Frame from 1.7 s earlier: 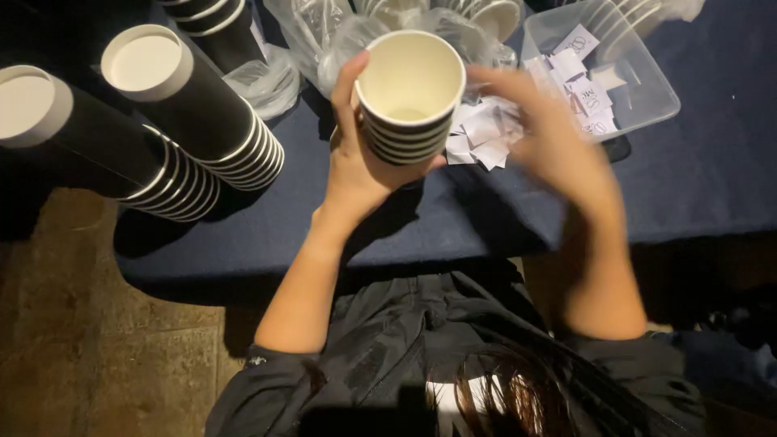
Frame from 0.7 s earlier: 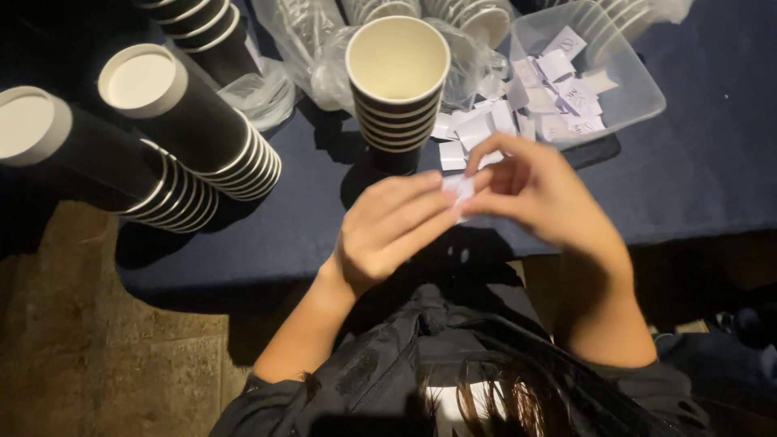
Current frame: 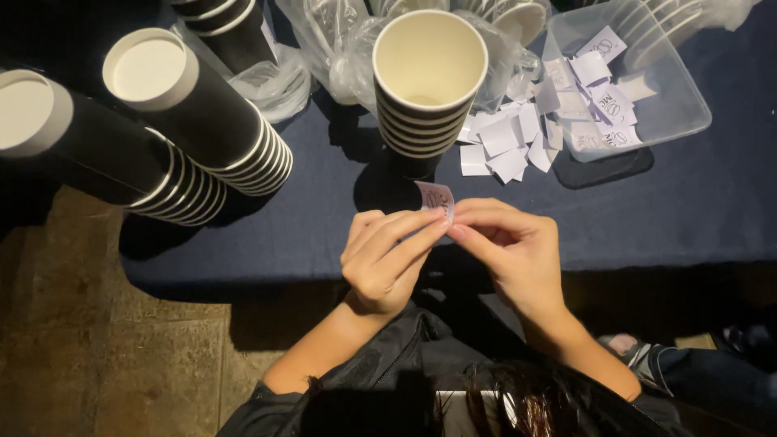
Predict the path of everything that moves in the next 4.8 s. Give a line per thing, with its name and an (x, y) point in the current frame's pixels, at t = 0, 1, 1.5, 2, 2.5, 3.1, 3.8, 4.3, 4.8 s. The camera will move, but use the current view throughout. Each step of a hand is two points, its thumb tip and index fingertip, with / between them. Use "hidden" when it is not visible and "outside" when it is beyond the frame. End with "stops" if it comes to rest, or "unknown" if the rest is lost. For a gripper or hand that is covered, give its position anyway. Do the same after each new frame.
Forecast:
stack of black paper cups: (425, 102) (425, 102) (425, 102) (425, 102) (434, 85) (421, 68) (431, 79) (446, 94) (441, 93)
black paper cup: hidden hidden hidden hidden (428, 157) (442, 151) (439, 146) (452, 164) (453, 165)
white logo sticker: (437, 199) (448, 192) (447, 198) (471, 203) (488, 160) (497, 175) (451, 155) (466, 164) (463, 164)
left hand: (436, 233)/(448, 223) (452, 219)/(451, 215) (424, 226)/(428, 215) (442, 218)/(433, 188) (461, 163)/(425, 95) (428, 136)/(419, 78) (410, 109)/(387, 68) (424, 130)/(403, 80) (415, 131)/(422, 93)
right hand: (444, 230)/(446, 222) (456, 224)/(453, 216) (549, 150)/(531, 111) (494, 198)/(494, 199) (497, 156)/(489, 173) (487, 181)/(484, 191) (471, 154)/(481, 156) (458, 147)/(529, 115) (438, 159)/(507, 95)

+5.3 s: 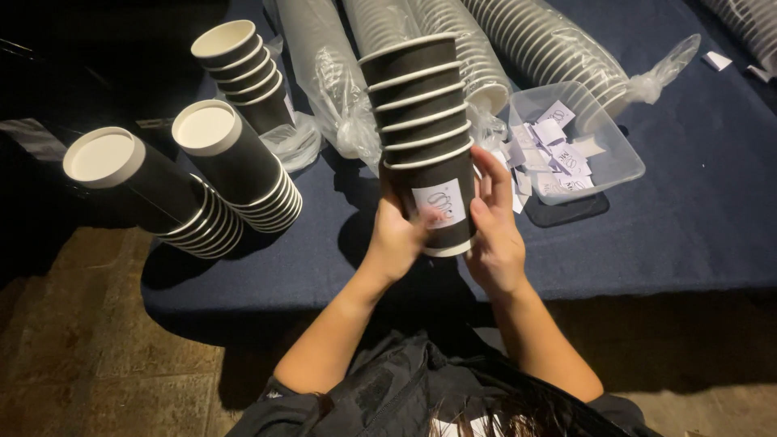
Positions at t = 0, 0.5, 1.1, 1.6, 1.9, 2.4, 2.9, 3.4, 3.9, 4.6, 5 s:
stack of black paper cups: (422, 143) (454, 161) (434, 205) (414, 183) (410, 173) (421, 168) (435, 147) stops
black paper cup: (435, 200) (433, 213) (433, 111) (415, 160) (411, 151) (424, 142) (439, 127) stops
white logo sticker: (438, 204) (441, 232) (443, 144) hidden hidden hidden hidden hidden hidden hidden hidden
white logo sticker: hidden hidden hidden hidden hidden hidden (541, 182) (450, 204) (439, 210) (426, 203) (426, 205)
clear plastic tub of stickers: (573, 142) (573, 142) (573, 142) (573, 142) (573, 142) (566, 147) (573, 157) (562, 156) stops
left hand: (460, 200)/(419, 159) (454, 250)/(426, 168) (466, 165)/(398, 61) (440, 229)/(395, 164) (437, 220)/(380, 162) (441, 212)/(377, 162) (438, 204)/(399, 177) (440, 243)/(452, 224) (428, 236)/(442, 228) (433, 225)/(439, 225) (426, 226)/(442, 228)
right hand: (477, 201)/(478, 152) (433, 201)/(442, 139) (417, 246)/(434, 169) (443, 229)/(445, 165) (583, 138)/(586, 140) (544, 167)/(546, 152) (545, 174)/(526, 159) (454, 237)/(459, 226) (447, 236)/(448, 231) (439, 230)/(443, 221) (440, 230)/(443, 223)

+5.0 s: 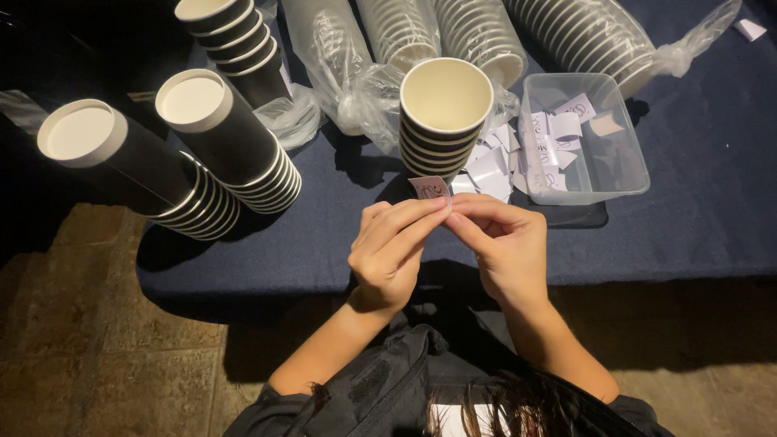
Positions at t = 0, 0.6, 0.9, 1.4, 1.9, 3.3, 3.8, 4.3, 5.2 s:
stack of black paper cups: (441, 125) (441, 125) (441, 125) (441, 125) (441, 125) (426, 129) (445, 106) (422, 116) (442, 131)
black paper cup: (446, 102) (446, 102) (446, 102) (446, 102) (446, 102) (421, 47) (453, 21) (410, 35) (435, 52)
black paper cup: hidden hidden hidden hidden hidden (432, 202) (438, 174) (432, 179) (449, 199)
white logo sticker: (430, 189) (431, 190) (429, 190) (445, 206) (468, 221) (497, 227) (408, 260) (450, 186) (461, 199)
left hand: (430, 213)/(447, 215) (427, 213)/(447, 216) (432, 215)/(447, 215) (420, 202)/(419, 206) (459, 239)/(455, 237) (445, 200)/(428, 142) (390, 151)/(415, 130) (408, 157)/(432, 135) (434, 179)/(451, 149)
right hand: (444, 215)/(448, 208) (445, 217)/(447, 211) (446, 218)/(447, 211) (494, 199)/(493, 201) (526, 180)/(527, 178) (499, 200)/(494, 212) (432, 244)/(429, 246) (467, 174)/(472, 177) (457, 173)/(507, 137)

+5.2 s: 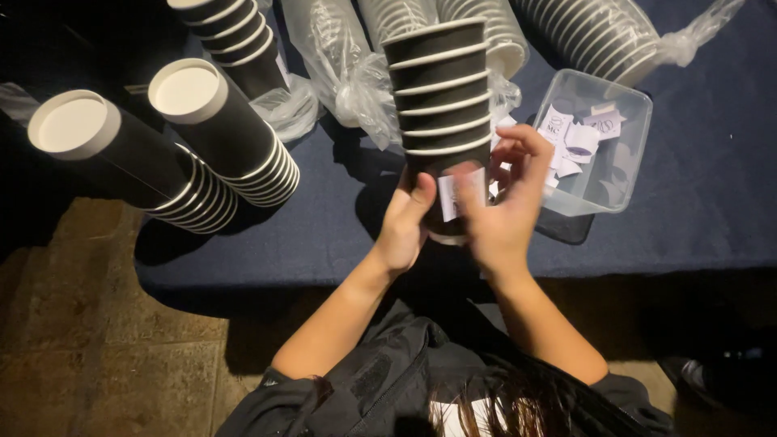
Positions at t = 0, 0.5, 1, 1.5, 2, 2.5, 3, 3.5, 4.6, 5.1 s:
stack of black paper cups: (442, 124) (418, 117) (492, 146) (428, 181) (407, 142) stops
black paper cup: (435, 42) (402, 26) (529, 88) hidden hidden hidden hidden hidden hidden hidden
black paper cup: (449, 194) (432, 193) (434, 232) (383, 80) (410, 122) stops
white logo sticker: (461, 194) (436, 194) (437, 254) (411, 114) hidden hidden hidden hidden hidden hidden
white logo sticker: hidden hidden hidden hidden hidden hidden hidden (464, 199) (448, 193) (446, 190)
left hand: (433, 174)/(451, 142) (462, 207)/(440, 150) (456, 274)/(448, 185) (425, 132)/(326, 18) (431, 199)/(361, 112) (430, 185)/(351, 124) (408, 211)/(360, 185) (461, 222)/(471, 211) (456, 232)/(465, 224) (466, 231)/(458, 218)
right hand: (458, 167)/(509, 130) (469, 191)/(463, 146) (430, 195)/(451, 151) (402, 228)/(429, 135) (550, 155)/(524, 127) (536, 176)/(540, 143) (586, 155)/(549, 155) (481, 194)/(464, 196) (468, 222)/(470, 217) (457, 221)/(463, 215)

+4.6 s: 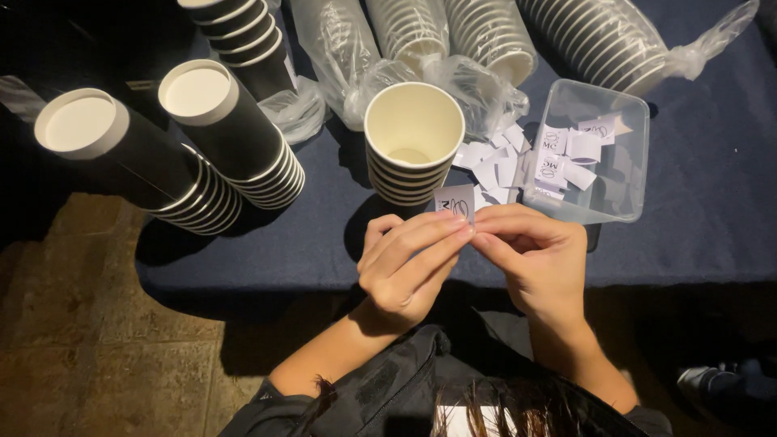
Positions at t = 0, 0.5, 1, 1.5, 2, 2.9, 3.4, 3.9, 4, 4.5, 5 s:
stack of black paper cups: (410, 149) (410, 149) (410, 149) (410, 149) (410, 149) (400, 134) (383, 127) (406, 126) (408, 127) (409, 125) (415, 132)
black paper cup: (414, 132) (414, 132) (414, 132) (414, 132) (414, 132) (395, 57) (355, 58) (388, 60) (389, 61) (390, 57) (401, 64)
black paper cup: hidden hidden hidden hidden hidden (411, 199) (410, 188) (425, 185) (427, 187) (428, 187) (432, 200)
white logo sticker: (454, 204) (453, 202) (451, 211) (450, 219) (430, 229) (469, 249) (475, 216) (439, 194) (441, 192) (438, 193) (447, 202)
white sticker backing paper: hidden hidden (487, 175) (503, 171) hidden hidden hidden hidden hidden hidden hidden
left hand: (462, 244)/(472, 237) (472, 243)/(464, 230) (470, 235)/(451, 219) (439, 229)/(431, 232) (408, 230)/(386, 216) (440, 208)/(401, 148) (443, 207)/(400, 156) (410, 184)/(386, 148) (406, 183)/(387, 142) (400, 184)/(384, 146) (411, 187)/(382, 146)
right hand: (473, 233)/(475, 228) (462, 232)/(468, 226) (497, 197)/(496, 195) (512, 156)/(509, 155) (438, 256)/(440, 242) (484, 227)/(478, 234) (489, 203)/(488, 213) (456, 187)/(458, 189) (457, 187)/(461, 189) (458, 186)/(460, 185) (446, 188)/(471, 192)

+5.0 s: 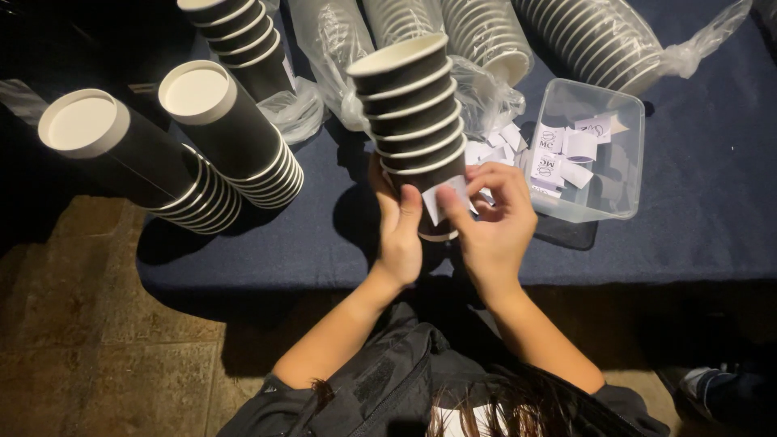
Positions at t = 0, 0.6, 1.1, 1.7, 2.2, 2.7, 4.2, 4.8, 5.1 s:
stack of black paper cups: (413, 131) (410, 132) (420, 134) (481, 152) (515, 109) (425, 181) (407, 136) stops
black paper cup: (398, 64) (390, 57) (410, 55) (517, 112) (535, 67) hidden hidden hidden hidden
black paper cup: (430, 198) (432, 196) (431, 207) (435, 206) (331, 111) (426, 93) (409, 116) stops
white logo sticker: (444, 199) (431, 197) (431, 206) (394, 175) (361, 148) (427, 145) hidden hidden hidden
left hand: (409, 185)/(381, 145) (428, 196)/(425, 165) (457, 202)/(406, 152) (466, 230)/(404, 128) (391, 147)/(323, 102) (446, 152)/(378, 85) (461, 212)/(462, 209) (451, 224)/(469, 216) (445, 229)/(469, 225)
right hand: (443, 185)/(468, 189) (435, 198)/(470, 144) (467, 184)/(484, 154) (435, 224)/(502, 134) (462, 172)/(508, 65) (409, 223)/(446, 129) (485, 187)/(495, 188) (469, 218)/(471, 211) (470, 222)/(471, 216)

